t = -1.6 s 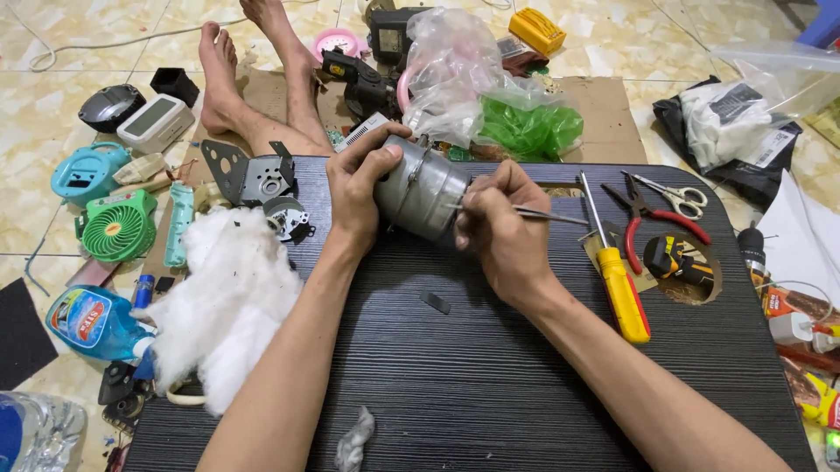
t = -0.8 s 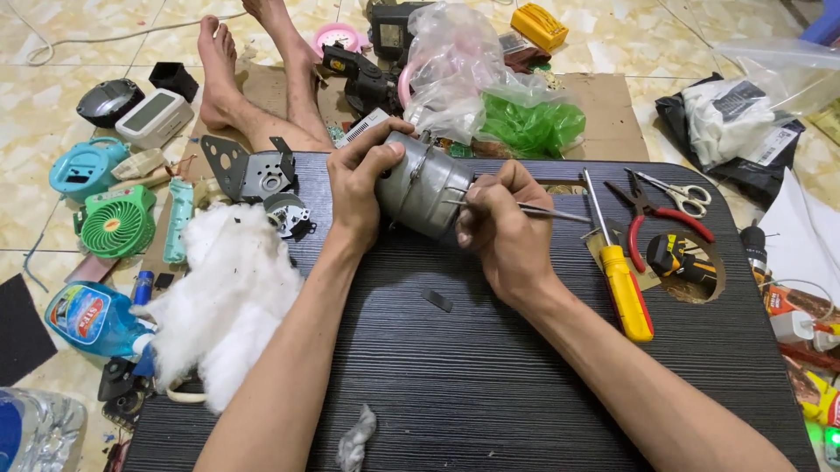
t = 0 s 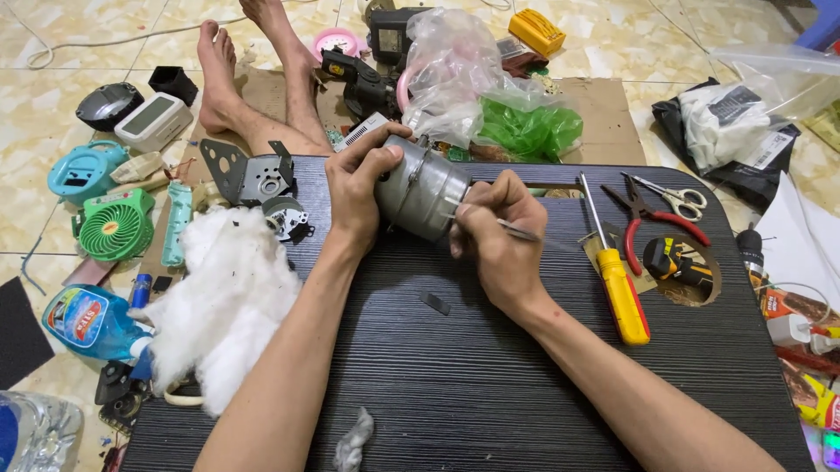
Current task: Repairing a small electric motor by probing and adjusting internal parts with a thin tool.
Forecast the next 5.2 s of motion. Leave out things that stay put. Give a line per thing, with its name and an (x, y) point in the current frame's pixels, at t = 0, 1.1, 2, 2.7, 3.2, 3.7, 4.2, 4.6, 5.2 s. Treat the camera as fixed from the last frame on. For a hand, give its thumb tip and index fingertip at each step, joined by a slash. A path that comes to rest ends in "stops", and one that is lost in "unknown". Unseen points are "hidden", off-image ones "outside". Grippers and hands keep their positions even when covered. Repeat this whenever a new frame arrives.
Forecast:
right hand: (461, 204)/(480, 214) (465, 201)/(479, 210) (468, 198)/(484, 206) (468, 200)/(479, 209) (456, 208)/(473, 219) (468, 198)/(477, 205) (451, 216)/(467, 226) (460, 208)/(471, 218) (458, 209)/(472, 218)

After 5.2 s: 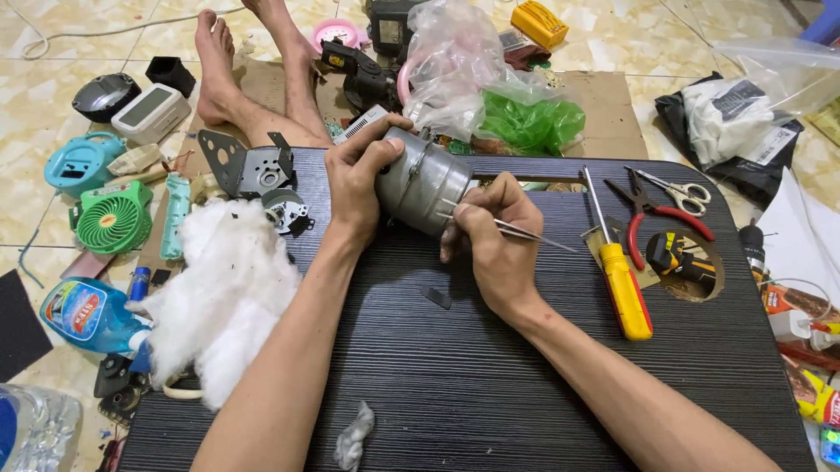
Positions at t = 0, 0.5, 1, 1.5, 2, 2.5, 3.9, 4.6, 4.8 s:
metal tweezers: (507, 227) (506, 229) (505, 232) (509, 228) (512, 223) (508, 227) (507, 231) (502, 237) (496, 242)

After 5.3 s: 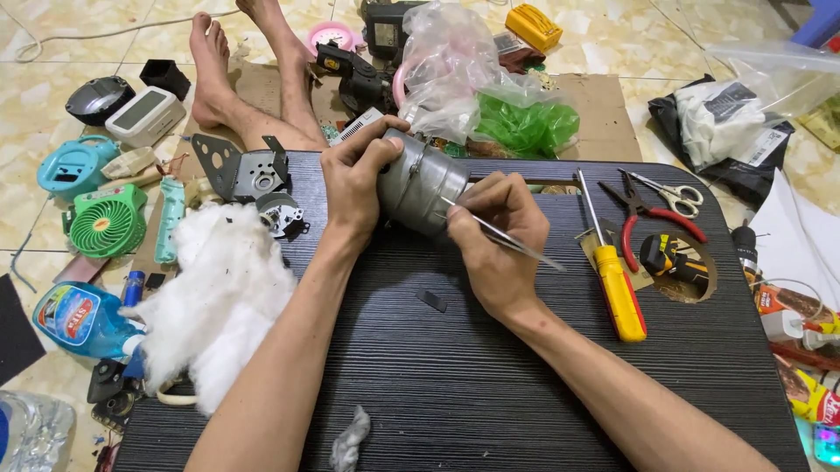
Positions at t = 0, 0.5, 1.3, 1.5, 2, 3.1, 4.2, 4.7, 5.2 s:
right hand: (453, 207)/(470, 212) (453, 210)/(473, 218) (451, 215)/(470, 223) (445, 224)/(463, 228) (450, 218)/(469, 224) (454, 216)/(473, 227) (455, 213)/(474, 223) (454, 212)/(473, 220) (448, 220)/(469, 227)

